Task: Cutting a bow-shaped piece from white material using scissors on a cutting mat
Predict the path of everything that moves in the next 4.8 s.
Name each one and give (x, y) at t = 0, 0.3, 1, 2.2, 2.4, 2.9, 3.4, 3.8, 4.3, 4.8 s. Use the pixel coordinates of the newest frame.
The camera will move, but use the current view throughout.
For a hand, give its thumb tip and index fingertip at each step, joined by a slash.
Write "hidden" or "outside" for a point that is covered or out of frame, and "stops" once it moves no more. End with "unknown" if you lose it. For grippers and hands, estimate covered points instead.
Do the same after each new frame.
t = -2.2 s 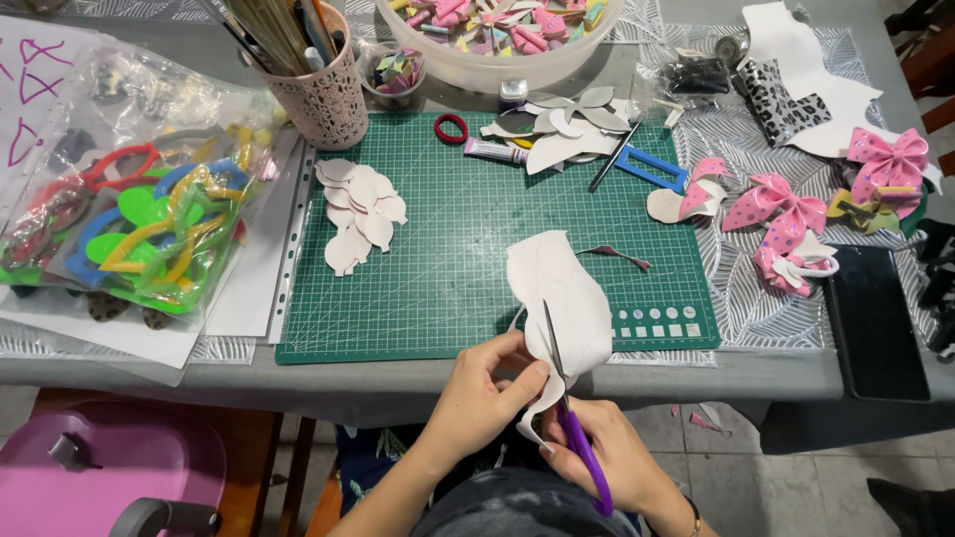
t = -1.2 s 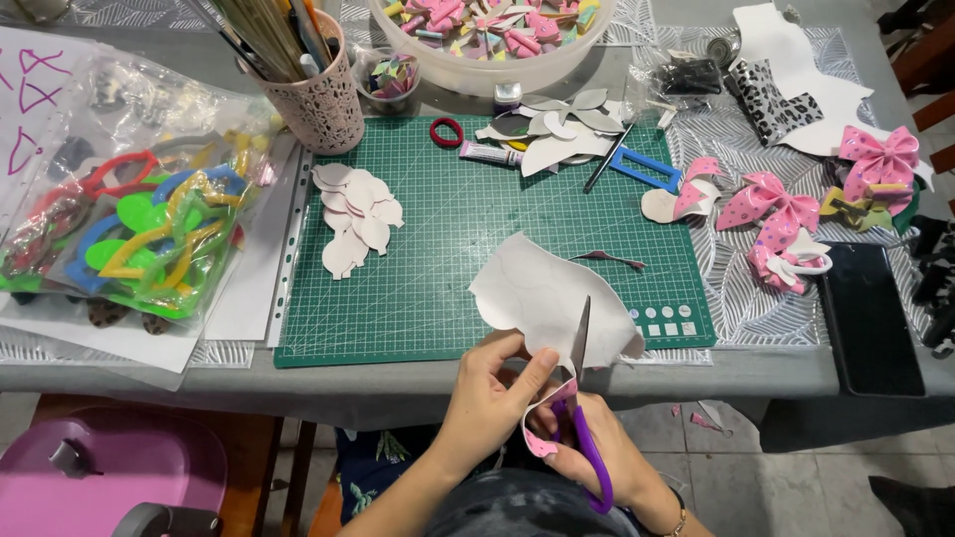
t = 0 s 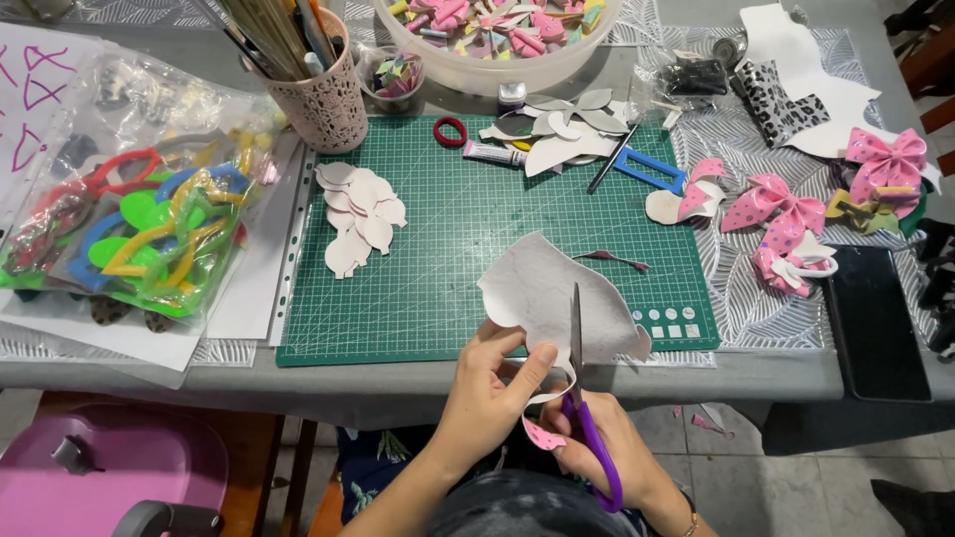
white sheet with pink dotted reverse: (555, 303) (560, 306) (568, 308) (580, 314) (580, 314) (579, 313) (588, 320) (591, 323) (601, 328) (606, 324)
left hand: (552, 346)/(522, 384) (554, 351)/(559, 359) (553, 354)/(562, 362) (549, 348)/(545, 369) (549, 349)/(544, 370) (537, 336)/(530, 358) (545, 342)/(530, 369) (547, 347)/(540, 371) (551, 354)/(542, 377) (553, 346)/(560, 362)
right hand: (552, 445)/(572, 439) (543, 441)/(570, 430) (551, 444)/(574, 433) (550, 441)/(570, 434) (556, 443)/(576, 436) (549, 450)/(558, 436) (549, 441)/(566, 432) (558, 450)/(575, 437) (567, 451)/(581, 436) (576, 447)/(592, 433)

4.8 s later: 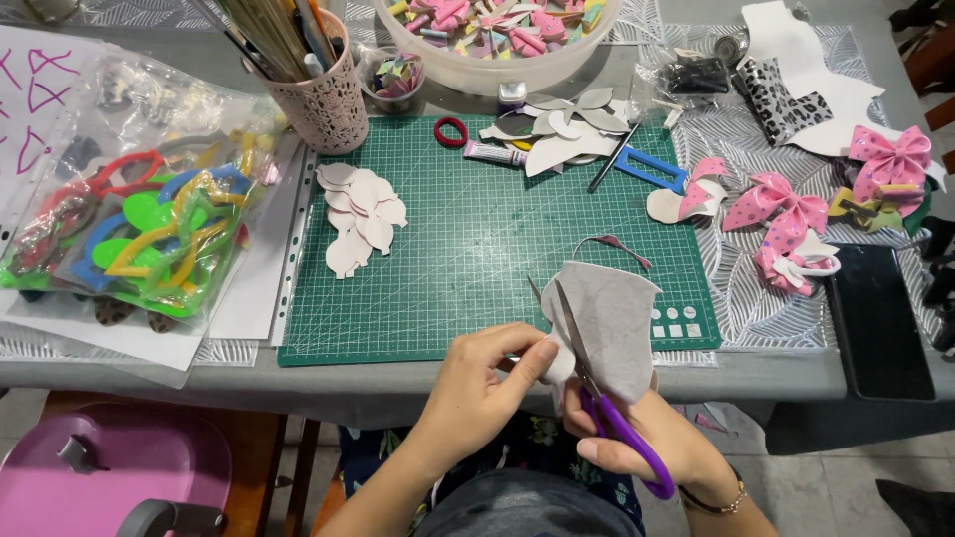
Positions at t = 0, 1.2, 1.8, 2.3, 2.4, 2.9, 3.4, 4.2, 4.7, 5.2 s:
purple-handled scissors: (594, 391) (604, 390) (599, 387) (585, 390) (584, 390) (578, 387) stops
white sheet with pink dotted reverse: (606, 324) (604, 335) (601, 328) (593, 318) (592, 318) (592, 318) (589, 321) (589, 320) (588, 313) (588, 308)
left hand: (553, 346)/(561, 362) (551, 351)/(549, 367) (544, 343)/(546, 343) (551, 343)/(551, 359) (551, 343)/(551, 356) (550, 335)/(551, 340) (545, 334)/(540, 353) (542, 324)/(534, 337) (544, 329)/(500, 357) (545, 336)/(536, 356)
right hand: (576, 447)/(592, 433) (590, 445)/(611, 430) (582, 435)/(603, 425) (553, 432)/(564, 422) (554, 428)/(564, 420) (549, 429)/(562, 418) (545, 425)/(560, 424) (545, 431)/(565, 426) stops

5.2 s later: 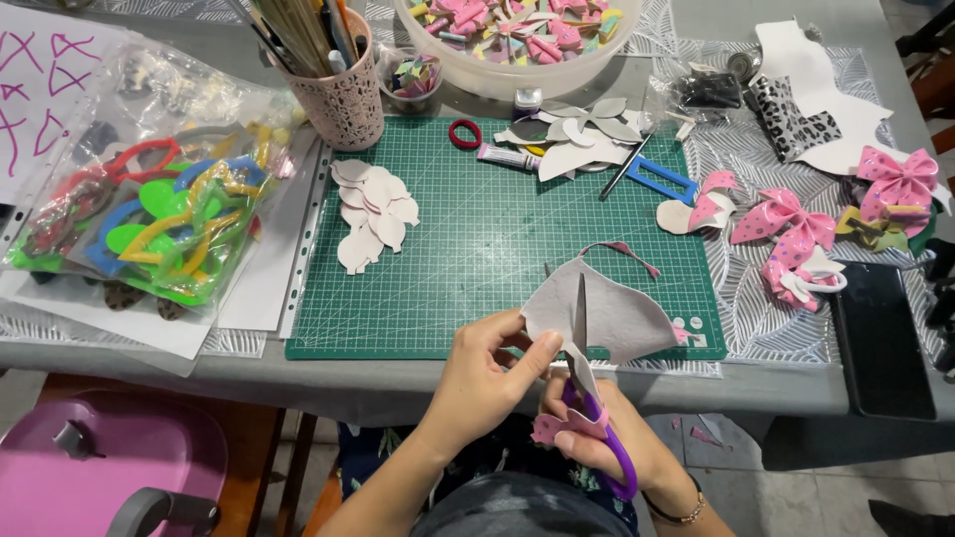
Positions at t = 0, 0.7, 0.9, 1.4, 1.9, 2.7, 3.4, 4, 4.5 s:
white sheet with pink dotted reverse: (601, 312) (606, 309) (609, 317) (607, 319) (609, 327) (612, 334) (616, 339) (612, 332) (613, 323)
right hand: (555, 437)/(574, 425) (546, 425)/(574, 424) (549, 427)/(560, 415) (554, 430)/(567, 423) (555, 431)/(581, 425) (562, 432)/(594, 428) (565, 432)/(582, 424) (563, 437)/(593, 431) (570, 437)/(593, 427)

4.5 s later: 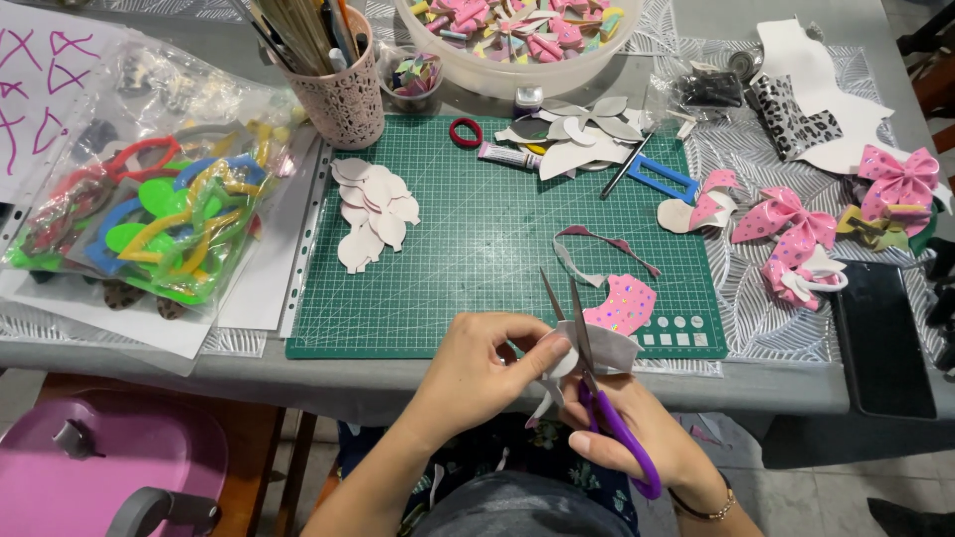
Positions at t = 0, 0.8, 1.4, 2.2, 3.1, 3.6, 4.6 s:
purple-handled scissors: (594, 388) (600, 385) (606, 386) (588, 381) (585, 315) (605, 268) (633, 378)
white sheet with pink dotted reverse: (616, 322) (604, 303) (598, 299) (611, 299) (615, 278) (631, 241) (631, 241)
white bow-shaped cutout: (552, 379) (551, 378) (550, 379) (566, 373) (545, 333) (541, 306) (535, 293)
left hand: (564, 340)/(561, 362) (565, 340)/(559, 365) (565, 344)/(558, 366) (573, 325)/(571, 347) (547, 279)/(550, 297) (552, 249)/(556, 254) (538, 328)/(555, 292)
right hand: (572, 436)/(595, 427) (577, 441)/(601, 425) (587, 438)/(623, 426) (558, 418)/(577, 424) (543, 340)/(573, 354) (546, 308)/(568, 300) (633, 441)/(645, 413)

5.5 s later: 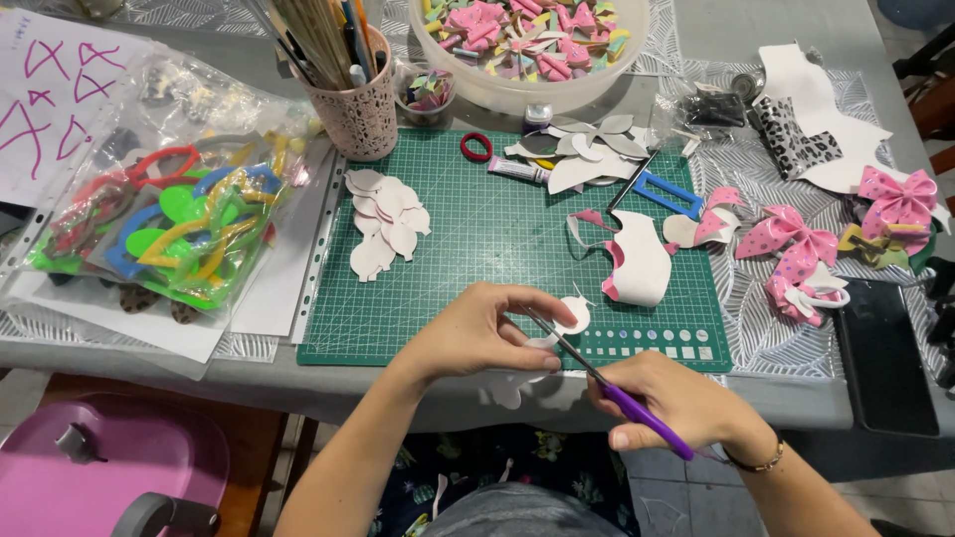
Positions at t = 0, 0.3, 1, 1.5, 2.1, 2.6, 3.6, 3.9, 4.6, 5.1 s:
purple-handled scissors: (604, 385) (602, 380) (606, 380) (626, 362) (677, 317) (703, 264) (700, 301) (700, 288) (573, 421) (576, 398)
white sheet with pink dotted reverse: (639, 260) (639, 260) (639, 260) (639, 260) (639, 260) (626, 264) (564, 296) (517, 322) (494, 315) (502, 333)
white bow-shaped cutout: (548, 340) (548, 339) (550, 337) (405, 273) (402, 220) (412, 234) stops
left hand: (557, 366)/(569, 328) (558, 364)/(572, 328) (557, 367)/(572, 326) (425, 282)/(416, 215) (414, 190)/(401, 157) (612, 320)/(604, 288) (572, 311)/(554, 286) (586, 334)/(569, 302) (536, 296)/(532, 295) (544, 312)/(547, 332)
right hand: (607, 446)/(624, 414) (602, 440)/(621, 413) (595, 438)/(622, 418) (602, 409)/(630, 397) (634, 347)/(652, 355) (634, 292)/(670, 304) (618, 325)/(656, 342) (620, 320)/(658, 333) (558, 478)/(563, 467) (554, 448)/(557, 434)

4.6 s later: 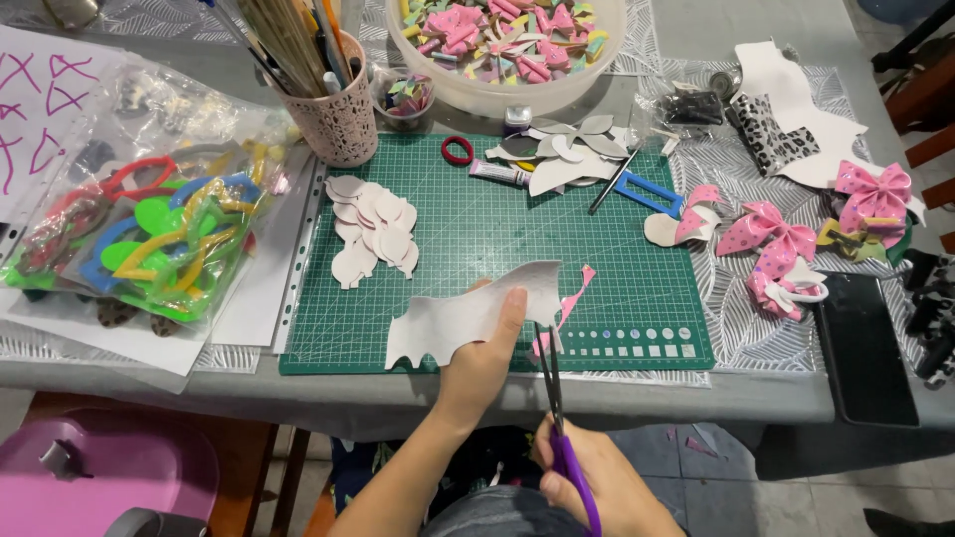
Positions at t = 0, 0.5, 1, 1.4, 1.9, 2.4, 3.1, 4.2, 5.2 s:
purple-handled scissors: (558, 421) (560, 397) (564, 399) (564, 399) (572, 396) (578, 390) (588, 397) stops
white sheet with pink dotted reverse: (475, 316) (481, 334) (483, 336) (485, 340) (496, 348) (504, 341) (548, 309) (548, 311) (551, 324)
left hand: (517, 296)/(515, 295) (526, 312)/(530, 332) (527, 316)/(527, 334) (527, 317)/(529, 336) (540, 329)/(539, 355) (553, 339)/(546, 322) (553, 328)/(506, 348) (550, 333)/(532, 349) (567, 343)/(541, 377)
right hand: (543, 479)/(550, 467) (537, 449)/(543, 434) (537, 442)/(557, 442) (530, 441)/(555, 448) (543, 439)/(564, 442) (544, 428)/(567, 439) (582, 454)/(589, 435) (570, 454)/(588, 437) (576, 451)/(574, 436)

